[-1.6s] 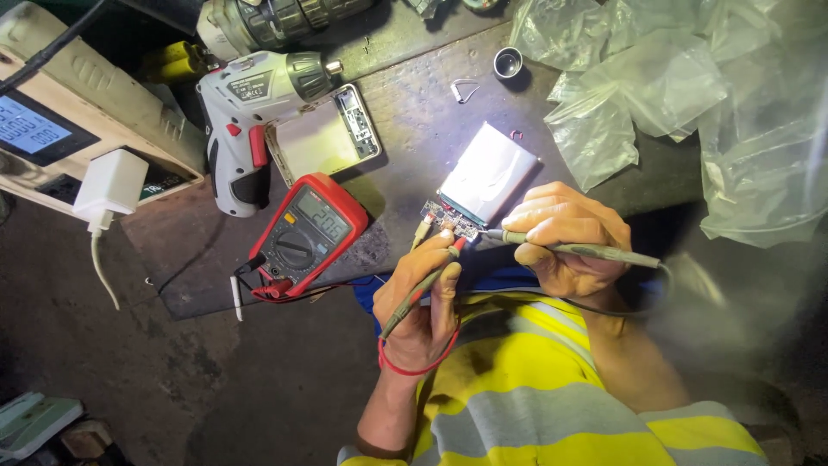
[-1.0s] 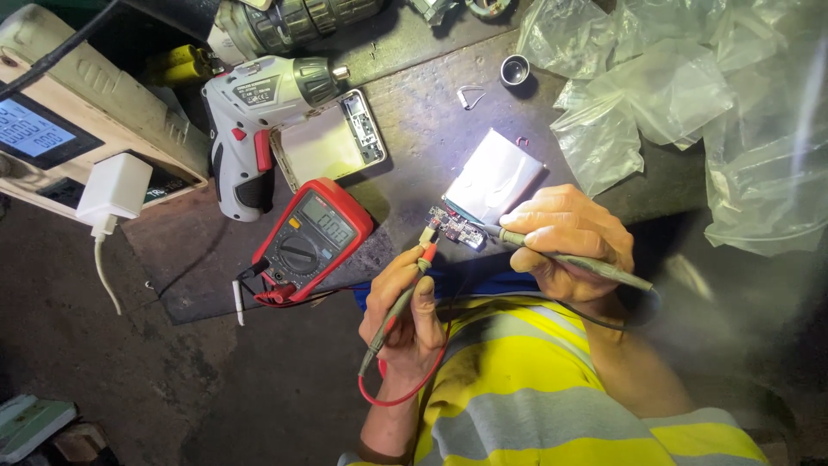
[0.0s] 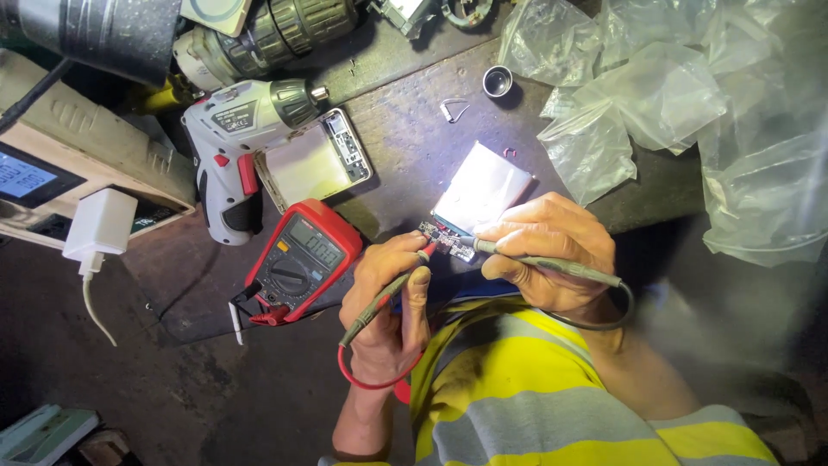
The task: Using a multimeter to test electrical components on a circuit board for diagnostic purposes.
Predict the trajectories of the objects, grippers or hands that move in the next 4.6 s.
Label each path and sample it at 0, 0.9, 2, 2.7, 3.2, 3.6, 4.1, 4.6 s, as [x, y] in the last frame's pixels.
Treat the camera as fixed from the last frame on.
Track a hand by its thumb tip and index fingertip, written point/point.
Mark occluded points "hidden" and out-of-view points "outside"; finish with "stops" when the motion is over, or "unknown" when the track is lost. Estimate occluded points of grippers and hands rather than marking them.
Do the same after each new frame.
black multimeter test probe: [545, 261] [533, 279] stops
left hand: [417, 274]/[417, 259] [424, 261]/[416, 253] [425, 261]/[419, 253] [415, 266]/[387, 265] [423, 261]/[417, 251] stops
right hand: [485, 269]/[498, 246] [473, 275]/[483, 267] [475, 273]/[487, 269] [476, 276]/[488, 261] [477, 273]/[490, 268] stops

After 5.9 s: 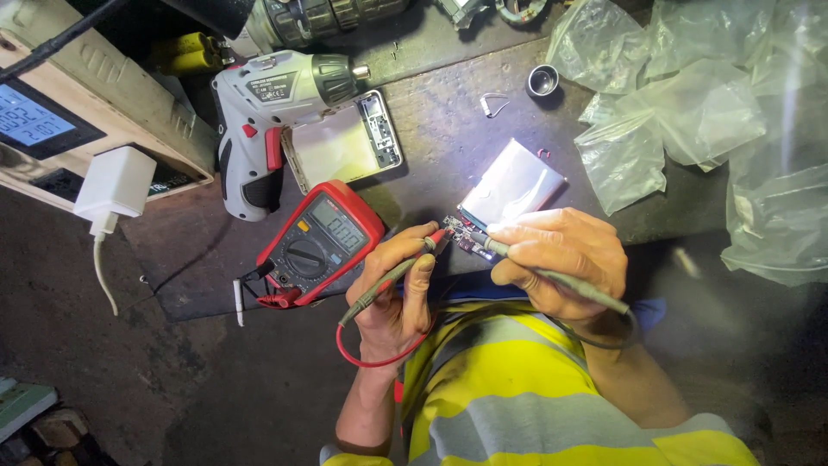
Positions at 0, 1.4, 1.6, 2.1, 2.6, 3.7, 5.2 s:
black multimeter test probe: [555, 276] [549, 237] stops
left hand: [426, 255]/[419, 244] [435, 258]/[432, 246] [434, 258]/[433, 247] [418, 274]/[428, 247] [423, 271]/[428, 247] [434, 260]/[430, 247] [433, 258]/[430, 247]
right hand: [493, 264]/[508, 256] [483, 231]/[507, 223] [482, 232]/[508, 220] [496, 232]/[519, 220] [492, 236]/[516, 220] [488, 235]/[511, 227] [487, 233]/[510, 226]

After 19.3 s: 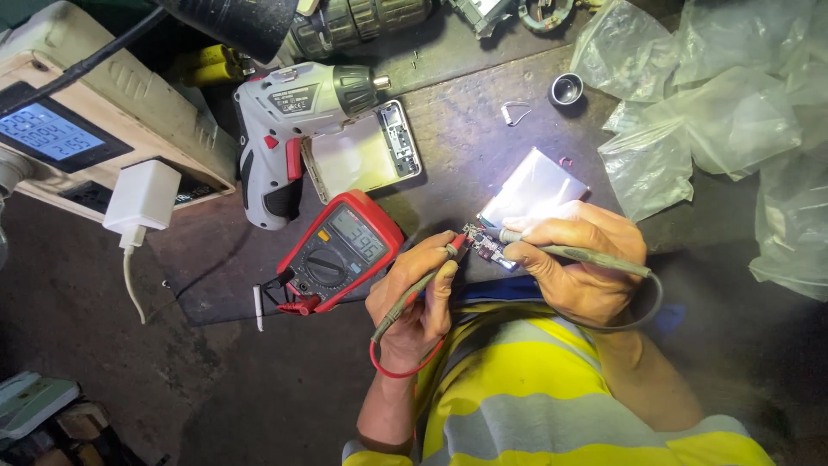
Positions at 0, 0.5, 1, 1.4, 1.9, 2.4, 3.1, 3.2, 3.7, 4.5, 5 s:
red multimeter test probe: [415, 289] [415, 290] [415, 291] [413, 290] [416, 290] [419, 292] [410, 285] [410, 285] [413, 266] [419, 255] [421, 252]
left hand: [450, 261]/[445, 253] [451, 261]/[446, 253] [449, 261]/[444, 253] [447, 263]/[440, 253] [449, 262]/[443, 253] [453, 264]/[446, 254] [447, 259]/[442, 249] [448, 258]/[441, 247] [453, 246]/[449, 238] [456, 239]/[454, 227] [456, 238]/[456, 228]

